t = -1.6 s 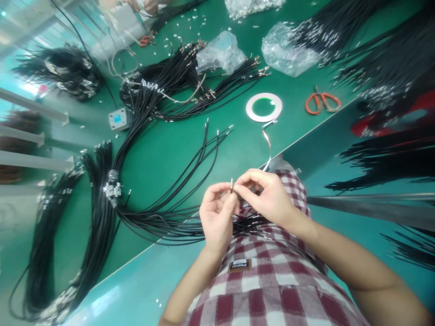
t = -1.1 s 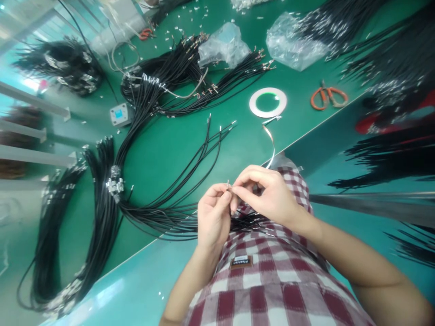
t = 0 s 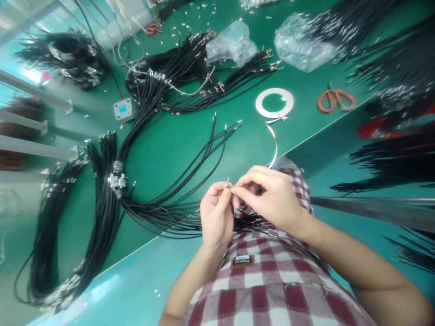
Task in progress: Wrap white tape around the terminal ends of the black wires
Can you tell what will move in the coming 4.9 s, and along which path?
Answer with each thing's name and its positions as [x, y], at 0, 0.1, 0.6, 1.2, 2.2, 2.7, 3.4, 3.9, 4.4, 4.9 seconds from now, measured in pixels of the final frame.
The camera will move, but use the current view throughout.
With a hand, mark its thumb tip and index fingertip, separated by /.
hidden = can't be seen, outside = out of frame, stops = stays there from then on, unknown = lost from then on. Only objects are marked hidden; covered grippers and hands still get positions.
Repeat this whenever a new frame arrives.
white tape strip: [276, 145] [276, 145] [271, 145] [268, 143] [273, 146] [267, 144] [271, 143] [296, 134] [312, 126] [316, 123]
black wire with metal terminal: [228, 185] [229, 185] [228, 187] [231, 187] [228, 189] [229, 189] [241, 186] [254, 191] [258, 158] hidden
left hand: [232, 186]/[231, 188] [232, 185]/[231, 188] [230, 185]/[233, 191] [229, 187]/[233, 204] [230, 189]/[233, 193] [228, 188]/[230, 202] [241, 194]/[240, 207] [257, 194]/[262, 193] [259, 160]/[263, 157] [251, 141]/[247, 138]
right hand: [234, 186]/[237, 191] [235, 186]/[237, 192] [236, 183]/[235, 188] [234, 188]/[235, 192] [236, 189]/[238, 194] [233, 188]/[233, 192] [242, 176]/[245, 179] [277, 162]/[278, 165] [287, 157]/[287, 163] [292, 153]/[290, 161]

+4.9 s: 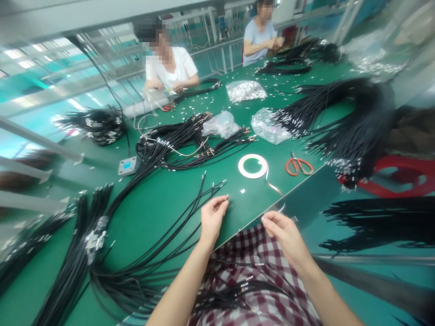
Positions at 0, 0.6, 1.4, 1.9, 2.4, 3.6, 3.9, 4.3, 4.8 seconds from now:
white tape strip: [277, 191] [279, 191] [285, 195] [278, 205] [278, 210] [273, 211] [271, 210] [264, 211] [258, 211]
black wire with metal terminal: hidden [245, 266] [248, 228] [234, 247] [239, 253] [241, 259] [231, 250] stops
left hand: [230, 201]/[227, 196] [260, 269]/[257, 273] [253, 234]/[256, 230] [243, 251]/[243, 250] [244, 257]/[242, 248] [240, 259]/[240, 265] [238, 252]/[235, 234] [232, 249]/[237, 254] [231, 254]/[231, 244]
right hand: [261, 217]/[262, 223] [264, 217]/[265, 220] [271, 225]/[272, 226] [251, 243]/[250, 245] [252, 252]/[251, 253] [245, 260]/[242, 259] [249, 250]/[247, 259] [242, 250]/[239, 255] [235, 251]/[233, 256]

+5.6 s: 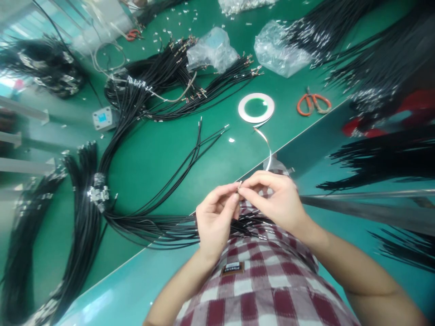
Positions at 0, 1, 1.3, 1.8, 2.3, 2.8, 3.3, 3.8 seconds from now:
white tape strip: [269, 149] [271, 149] [272, 150] [259, 150] [257, 150] [260, 153] [254, 153] [252, 150]
black wire with metal terminal: [239, 188] [236, 189] [232, 188] [230, 188] [232, 190] [226, 191] [226, 195] [231, 194]
left hand: [239, 195]/[238, 186] [235, 194]/[235, 189] [231, 191]/[228, 186] [232, 192]/[230, 187] [238, 195]/[227, 186] [230, 194]/[229, 196] [226, 193]/[229, 202] [237, 198]/[230, 195]
right hand: [241, 188]/[241, 194] [241, 189]/[238, 192] [237, 190]/[239, 197] [235, 186]/[236, 193] [234, 188]/[237, 194] [233, 189]/[233, 194] [228, 192]/[229, 194] [231, 192]/[233, 194]

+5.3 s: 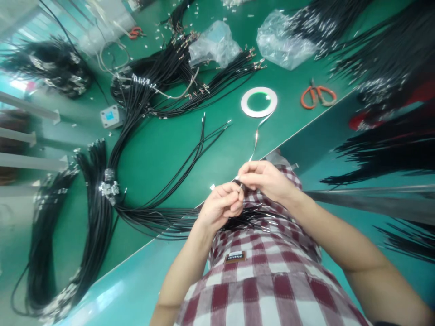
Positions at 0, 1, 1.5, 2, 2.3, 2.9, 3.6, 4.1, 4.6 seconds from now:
white tape strip: [256, 141] [270, 132] [273, 138] [266, 146] [268, 149] [265, 151] [270, 152] stops
black wire with metal terminal: hidden [196, 157] [263, 189] [230, 189] [238, 196] [247, 201] [241, 198] stops
left hand: [240, 192]/[240, 199] [197, 158]/[200, 158] [267, 188]/[272, 194] [238, 196]/[237, 196] [245, 202]/[243, 194] [245, 200]/[246, 199] [241, 200]/[240, 195] [241, 198]/[242, 197] [241, 198]/[242, 199]
right hand: [240, 178]/[241, 179] [284, 149]/[284, 152] [280, 155]/[281, 158] [249, 190]/[250, 192] [248, 197]/[255, 199] [244, 204]/[253, 206] [246, 194]/[243, 199] [248, 196]/[240, 186] [248, 193]/[246, 198]

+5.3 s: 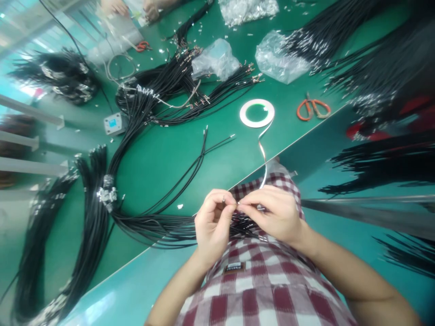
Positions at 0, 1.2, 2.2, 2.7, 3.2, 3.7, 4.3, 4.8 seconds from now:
white tape strip: [265, 161] [254, 156] [252, 156] [254, 156] [255, 155] [258, 158] [255, 154] [251, 156]
black wire with metal terminal: [230, 203] [230, 192] [232, 193] [234, 191] [234, 192] [228, 195] stops
left hand: [233, 203]/[233, 207] [230, 193]/[235, 196] [232, 198]/[230, 191] [233, 203]/[236, 194] [234, 202]/[233, 195] [227, 199]/[224, 196] [224, 198]/[224, 195] [226, 202]/[222, 194]
right hand: [239, 204]/[240, 208] [239, 194]/[236, 197] [233, 192]/[233, 199] [236, 191]/[236, 197] [235, 192]/[234, 197] [231, 197]/[228, 193] [230, 196]/[228, 202] [225, 195]/[228, 201]

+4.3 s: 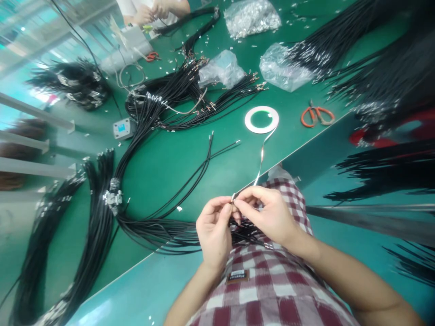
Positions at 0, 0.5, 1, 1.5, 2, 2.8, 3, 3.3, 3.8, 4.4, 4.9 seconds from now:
white tape strip: [262, 159] [258, 161] [259, 163] [254, 161] [254, 160] [249, 161] [249, 163] [250, 157] [260, 162] [262, 165] [268, 168]
black wire with metal terminal: [232, 200] [232, 202] [228, 205] [223, 204] [225, 206] [222, 207] [223, 210] [236, 207] [253, 223] hidden hidden
left hand: [231, 203]/[231, 200] [233, 207]/[229, 199] [228, 207]/[227, 208] [224, 205]/[227, 212] [231, 211]/[226, 209] [222, 209]/[228, 216] [223, 210]/[227, 222] [237, 213]/[243, 210] [268, 235]/[265, 215] [249, 198]/[244, 199] [244, 199]/[239, 191]
right hand: [237, 201]/[235, 207] [233, 200]/[235, 206] [233, 201]/[231, 205] [226, 201]/[226, 206] [228, 205]/[228, 207] [225, 206]/[223, 208] [222, 209]/[223, 211] [241, 187]/[243, 188] [259, 196]/[255, 178] [258, 208]/[254, 198] [258, 212]/[256, 215]

